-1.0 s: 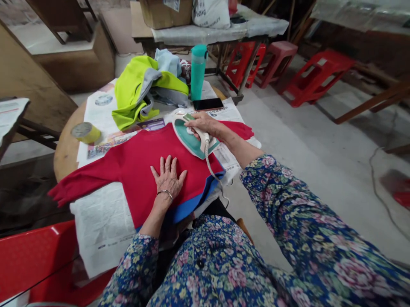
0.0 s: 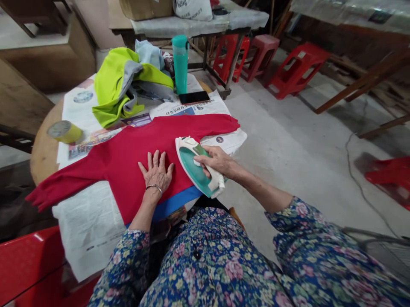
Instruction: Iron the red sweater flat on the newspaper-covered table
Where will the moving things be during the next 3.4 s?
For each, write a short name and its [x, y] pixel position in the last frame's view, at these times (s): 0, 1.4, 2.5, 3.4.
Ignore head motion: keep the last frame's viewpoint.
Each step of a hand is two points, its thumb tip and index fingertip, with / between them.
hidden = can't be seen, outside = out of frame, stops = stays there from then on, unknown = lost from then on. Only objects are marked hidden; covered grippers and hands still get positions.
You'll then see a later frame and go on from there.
white and teal clothes iron: [200, 166] hidden [195, 139] [188, 134]
left hand: [170, 164]/[163, 153] [208, 176]/[204, 162] [192, 171]/[190, 161] [184, 197]/[188, 183]

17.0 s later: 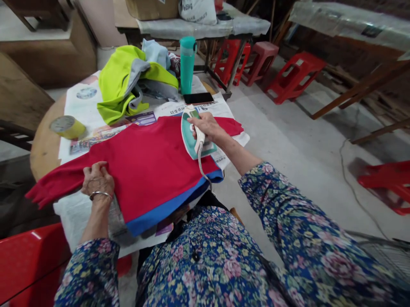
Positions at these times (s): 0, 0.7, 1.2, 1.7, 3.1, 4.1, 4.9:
white and teal clothes iron: [196, 135] [198, 186] [159, 158] hidden hidden [121, 151] [150, 162]
right hand: [181, 119]/[192, 120] [187, 183]/[192, 183] [134, 140]/[146, 148] [175, 150]/[169, 146] [176, 153]/[168, 148] stops

